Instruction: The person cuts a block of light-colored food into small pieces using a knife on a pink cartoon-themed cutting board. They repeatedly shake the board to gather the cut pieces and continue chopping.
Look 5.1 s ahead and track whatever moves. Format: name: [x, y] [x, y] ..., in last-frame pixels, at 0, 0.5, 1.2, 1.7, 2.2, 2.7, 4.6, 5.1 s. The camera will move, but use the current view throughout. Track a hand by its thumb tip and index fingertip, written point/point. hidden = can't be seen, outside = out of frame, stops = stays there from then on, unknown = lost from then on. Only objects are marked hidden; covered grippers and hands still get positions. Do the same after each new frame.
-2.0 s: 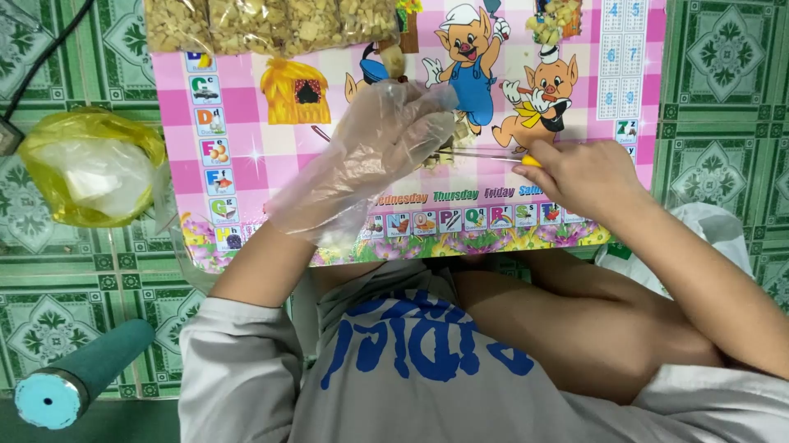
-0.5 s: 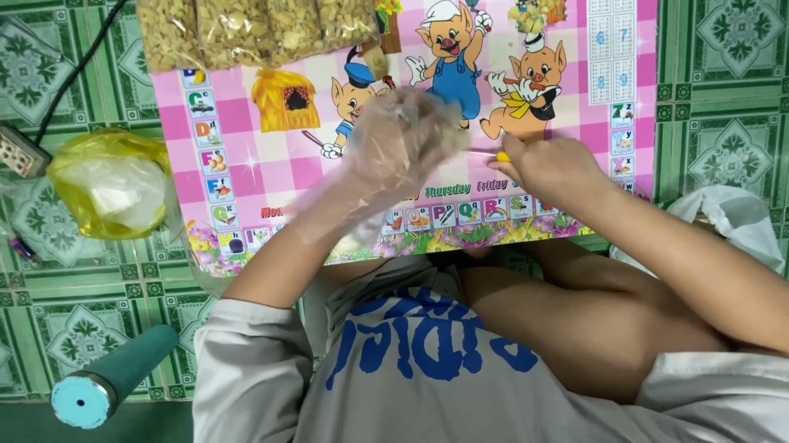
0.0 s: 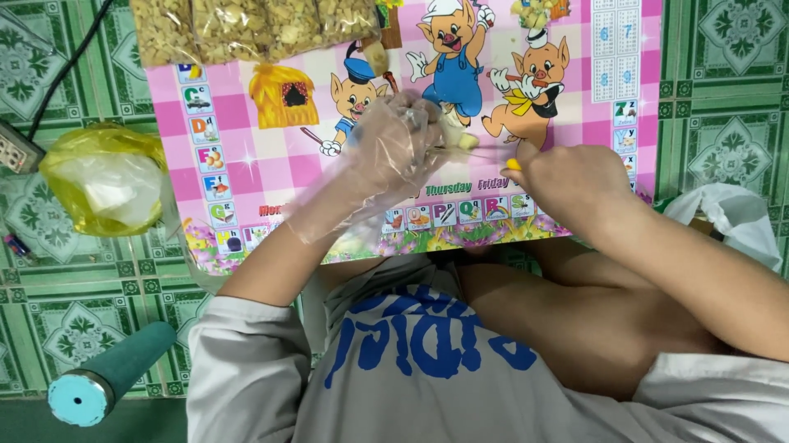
yellow-handled knife: [503, 161] [515, 165] [530, 158] [519, 167] [539, 176] [688, 50] [740, 78] [749, 76]
handful of chopped food pieces: [460, 138] [460, 138] [460, 138] [460, 138] [460, 138] [482, 138] [450, 137] [491, 31]
left hand: [442, 148]/[438, 131] [440, 153]/[440, 138] [450, 171]/[457, 114] [434, 155]/[446, 122] [434, 160]/[435, 135] [476, 141]/[469, 125] [449, 138]/[440, 153] [512, 26]/[504, 40]
right hand: [520, 171]/[538, 164] [525, 180]/[558, 174] [540, 170]/[570, 159] [534, 180]/[557, 179] [559, 188]/[580, 187] [691, 34]/[650, 63] [696, 54]/[658, 61] [698, 52]/[661, 60]

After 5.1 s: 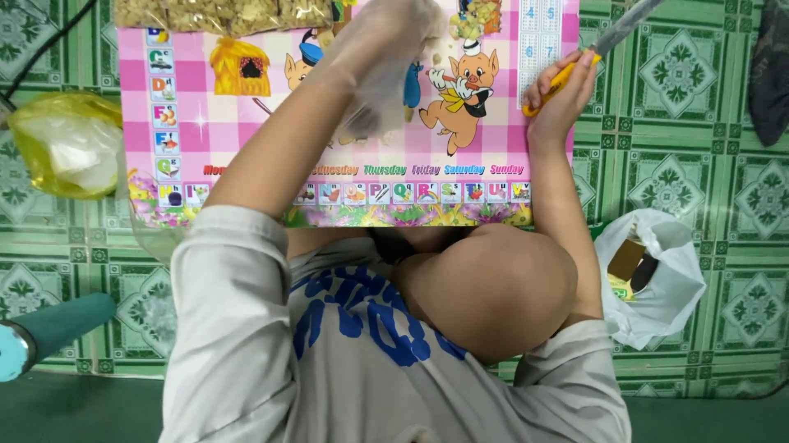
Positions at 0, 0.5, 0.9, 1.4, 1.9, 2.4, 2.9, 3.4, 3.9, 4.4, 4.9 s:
yellow-handled knife: [595, 53] [597, 52] [609, 38] [612, 32] [624, 26] [525, 47] [500, 72] [479, 103] stops
pink cartoon-printed board: [345, 81] [345, 81] [345, 81] [345, 81] [345, 81] [345, 81] [345, 81] [331, 91] [349, 79] [335, 92] [362, 99]
handful of chopped food pieces: [428, 27] [460, 16] [466, 15] [473, 13] [480, 11] stops
left hand: [429, 9]/[427, 25] [455, 3]/[442, 15] [518, 54]/outside outside outside/[422, 20] [105, 193]/[104, 123] [1, 161]/[63, 156] [110, 224]/[72, 206] [160, 234]/[151, 219] [155, 233]/[153, 217] [203, 222]/[176, 199]
right hand: [589, 57]/[562, 64] [592, 56]/[565, 63] [600, 46]/[571, 55] [594, 51]/[565, 61] [605, 40]/[578, 51] [524, 61]/[538, 38] [508, 92]/[513, 71] [519, 196]/[546, 169] [548, 157]/[577, 123] [537, 147]/[551, 122] [531, 137]/[540, 109]

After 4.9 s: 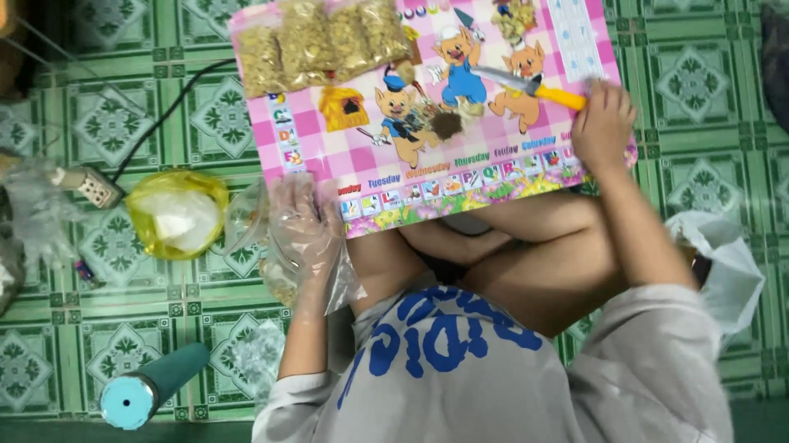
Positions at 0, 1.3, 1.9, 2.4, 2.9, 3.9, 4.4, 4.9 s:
pink cartoon-printed board: [428, 98] [425, 91] [428, 42] [422, 84] [462, 74] [436, 125] [428, 134] [422, 142]
left hand: [329, 193]/[306, 175] [288, 150]/[285, 163] [272, 87]/[273, 106] [214, 186]/[216, 196] [221, 165]/[230, 181] [234, 183]/[244, 187] [40, 234]/[51, 234] [67, 101]/[76, 103]
right hand: [586, 106]/[592, 79] [608, 113]/[624, 91] [607, 100]/[626, 81] [618, 114]/[631, 94] [638, 118]/[642, 126] unknown

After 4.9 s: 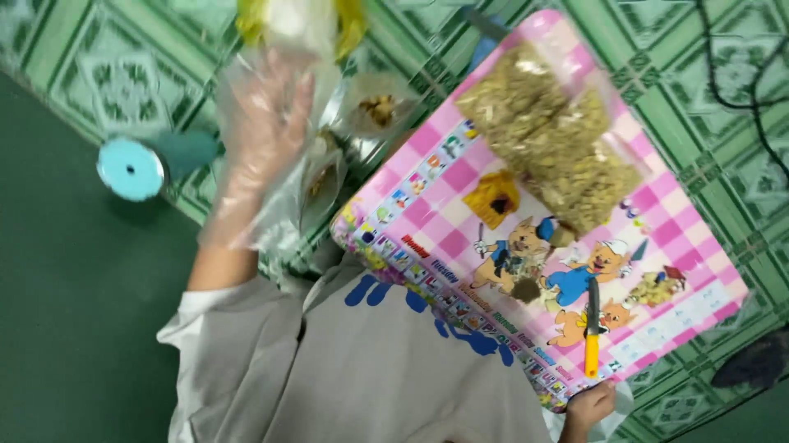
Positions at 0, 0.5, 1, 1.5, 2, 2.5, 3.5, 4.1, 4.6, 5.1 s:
yellow-handled knife: [593, 329] [593, 329] [593, 329] [593, 329] [593, 329] [593, 329] [593, 329] [693, 331] [644, 323] [642, 324]
pink cartoon-printed board: [540, 228] [578, 205] [622, 226] [618, 256] [626, 234] stops
light-colored food block with brown skin: [526, 289] [526, 289] [575, 290] [613, 290] [663, 305] [652, 286] [634, 280] [632, 278] [607, 273] [613, 276]
left hand: [309, 86]/[312, 70] [458, 202]/[459, 187] [687, 345]/[727, 322] [680, 312]/[680, 300] [736, 360]/[769, 318] [716, 335]/[752, 312] [690, 318]/[716, 303] [690, 323]/[727, 285] [637, 330]/[689, 272] [643, 324]/[705, 286]
right hand: [614, 385]/[598, 389] [644, 352]/[637, 345] [670, 356]/[654, 344] [659, 369]/[665, 363] [645, 357]/[663, 355] [562, 372]/[571, 383] [622, 388]/[643, 388] [616, 329]/[624, 318] [589, 317]/[586, 323] [591, 320]/[587, 327]

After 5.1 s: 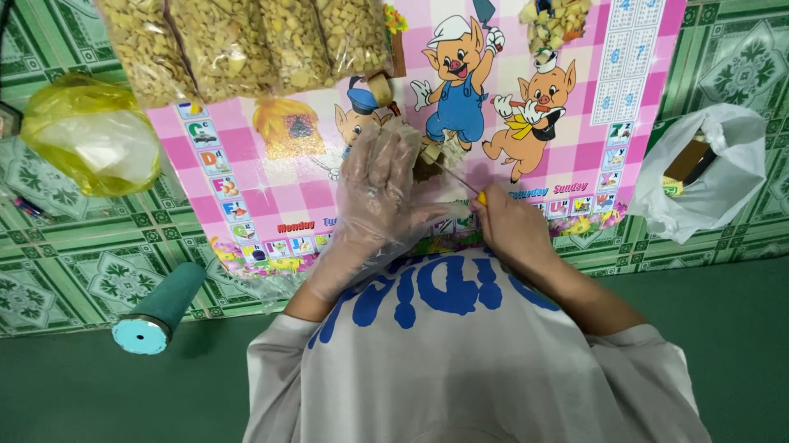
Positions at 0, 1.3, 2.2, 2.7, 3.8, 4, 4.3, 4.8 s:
yellow-handled knife: [475, 192] [481, 207] [474, 215] [520, 228] [474, 216] [463, 220] [456, 216] [452, 211]
light-colored food block with brown skin: [427, 160] [427, 162] [429, 162] [430, 163] [416, 173] [410, 174] [416, 170] [414, 168]
left hand: [456, 203]/[414, 147] [447, 202]/[423, 143] [444, 184]/[433, 149] [443, 178]/[431, 153] [435, 185]/[407, 155] [434, 209]/[400, 157] [434, 238]/[413, 161] [437, 224]/[411, 159]
right hand: [475, 201]/[488, 204] [491, 216]/[496, 209] [486, 216]/[498, 210] [538, 234]/[547, 228] [496, 219]/[501, 214] [484, 222]/[490, 217] [476, 218]/[485, 216] [471, 216]/[482, 215]

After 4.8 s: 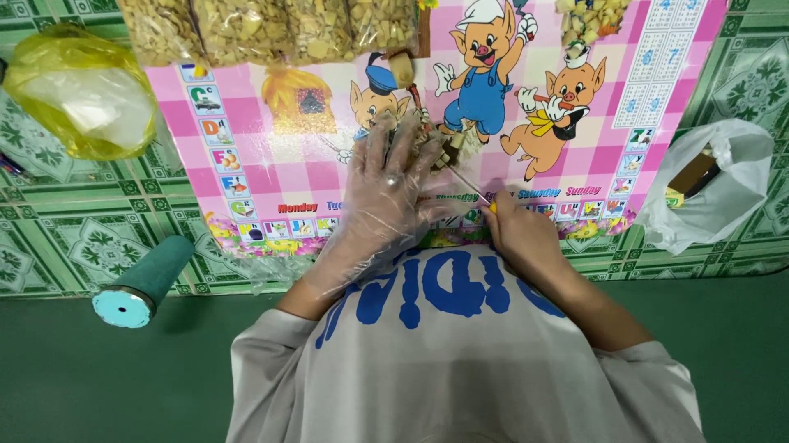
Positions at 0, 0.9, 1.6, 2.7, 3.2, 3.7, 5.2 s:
yellow-handled knife: [485, 199] [499, 207] [488, 206] [485, 204] [481, 201] [481, 203] [519, 212]
left hand: [459, 214]/[445, 141] [456, 182]/[455, 156] [451, 210]/[454, 151] [459, 202]/[449, 136] [460, 186]/[447, 129] [461, 169]/[470, 155] [462, 186]/[471, 152]
right hand: [488, 210]/[497, 210] [503, 217]/[521, 216] [493, 220]/[502, 215] [487, 215]/[497, 215] [482, 207]/[495, 210] [479, 213]/[493, 206] [530, 228]/[534, 223]

